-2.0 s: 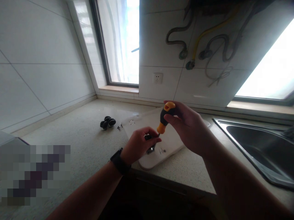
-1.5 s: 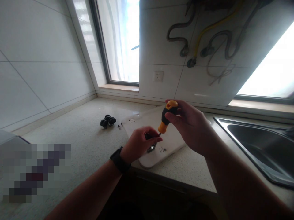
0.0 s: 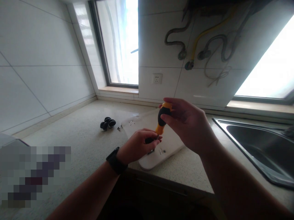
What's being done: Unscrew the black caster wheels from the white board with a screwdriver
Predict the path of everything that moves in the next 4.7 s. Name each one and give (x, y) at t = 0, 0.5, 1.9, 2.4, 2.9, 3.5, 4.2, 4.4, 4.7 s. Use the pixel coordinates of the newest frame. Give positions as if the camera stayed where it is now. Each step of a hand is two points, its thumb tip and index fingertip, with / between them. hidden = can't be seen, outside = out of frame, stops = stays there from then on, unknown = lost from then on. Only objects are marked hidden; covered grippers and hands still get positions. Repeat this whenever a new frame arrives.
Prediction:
yellow and black screwdriver: (160, 128) (164, 127) (224, 139) hidden hidden (247, 176) (229, 182) (236, 179) (248, 181)
white board: (165, 134) (165, 134) (165, 134) (165, 134) (166, 133) (173, 142) (190, 149) (191, 150) (193, 150)
black caster wheel: (149, 141) (149, 141) (149, 141) (149, 141) (149, 141) (149, 141) (202, 174) (212, 175) (227, 178)
left hand: (160, 142)/(163, 141) (161, 141)/(164, 138) (119, 124)/(118, 124) (118, 126)/(118, 124) (123, 121)/(125, 119) (130, 128)/(127, 133) (143, 157)/(136, 160) unknown
right hand: (161, 116)/(163, 101) (168, 113)/(171, 98) (253, 129)/(251, 128) unknown

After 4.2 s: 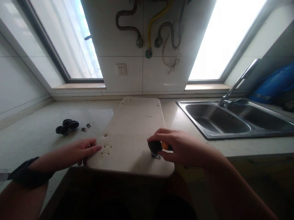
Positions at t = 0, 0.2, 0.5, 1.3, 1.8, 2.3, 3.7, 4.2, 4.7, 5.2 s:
yellow and black screwdriver: (166, 147) (173, 143) (181, 141) (176, 113) (169, 120) (168, 121) (170, 119) stops
black caster wheel: (155, 147) (162, 146) (171, 145) (176, 144) stops
right hand: (162, 154)/(149, 143) (162, 152)/(162, 141) (168, 148)/(178, 143) (180, 90)/(184, 86) (165, 101)/(168, 97) (158, 103)/(169, 99) (172, 105)/(167, 95) (169, 102)/(164, 95) (173, 105)/(164, 94) (164, 103)/(164, 93)

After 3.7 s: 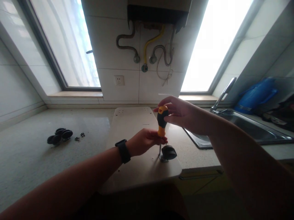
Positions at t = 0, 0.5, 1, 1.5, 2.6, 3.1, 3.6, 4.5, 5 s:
yellow and black screwdriver: (162, 130) (162, 130) (162, 130) (161, 129) (165, 129) (163, 130) (164, 129) (164, 126) (175, 120)
small metal screw: hidden hidden hidden hidden hidden hidden hidden (158, 151) (148, 144)
left hand: (166, 142)/(169, 139) (168, 143)/(166, 140) (168, 145)/(168, 138) (166, 145)/(165, 141) (171, 144)/(166, 139) (168, 144)/(167, 138) (170, 142)/(167, 140) (169, 140)/(164, 138) (148, 143)/(151, 146)
right hand: (163, 118)/(159, 109) (160, 115)/(156, 109) (164, 118)/(156, 108) (156, 116)/(157, 107) (156, 117)/(160, 108) (163, 117)/(158, 106) (158, 118)/(159, 108) (161, 111)/(160, 103) (186, 102)/(189, 99)

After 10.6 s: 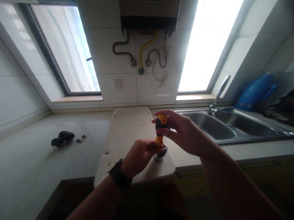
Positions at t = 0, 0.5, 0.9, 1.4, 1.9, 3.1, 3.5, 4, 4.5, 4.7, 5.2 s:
left hand: (164, 149)/(167, 149) (166, 146)/(165, 146) (167, 145)/(160, 146) (163, 143)/(167, 140) (167, 147)/(160, 144) (166, 147)/(166, 143) (164, 148)/(169, 146) (165, 146)/(163, 146) (166, 144)/(158, 143) (165, 147)/(163, 143) (165, 147)/(164, 145)
right hand: (157, 132)/(155, 117) (154, 124)/(157, 113) (156, 124)/(155, 114) (163, 127)/(157, 112) (158, 124)/(164, 111) (151, 126)/(170, 115) (150, 123)/(173, 117) (152, 124)/(152, 110) (150, 124)/(153, 113) (154, 123)/(155, 110) (154, 124)/(159, 108)

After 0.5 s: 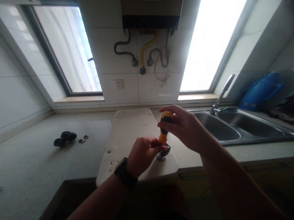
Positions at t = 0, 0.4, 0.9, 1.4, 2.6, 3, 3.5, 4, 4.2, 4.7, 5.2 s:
left hand: (169, 148)/(168, 147) (170, 146)/(163, 148) (166, 145)/(170, 142) (170, 148)/(163, 145) (169, 149)/(169, 144) (167, 149)/(172, 148) (168, 148)/(166, 147) (169, 145)/(161, 144) (168, 148)/(165, 144) (168, 148)/(167, 146) (170, 148)/(162, 147)
right hand: (157, 125)/(159, 114) (159, 125)/(157, 114) (166, 128)/(160, 112) (161, 125)/(167, 112) (154, 128)/(173, 116) (152, 124)/(177, 118) (155, 125)/(155, 111) (153, 125)/(155, 114) (157, 124)/(158, 110) (157, 125)/(161, 109) (162, 124)/(157, 115)

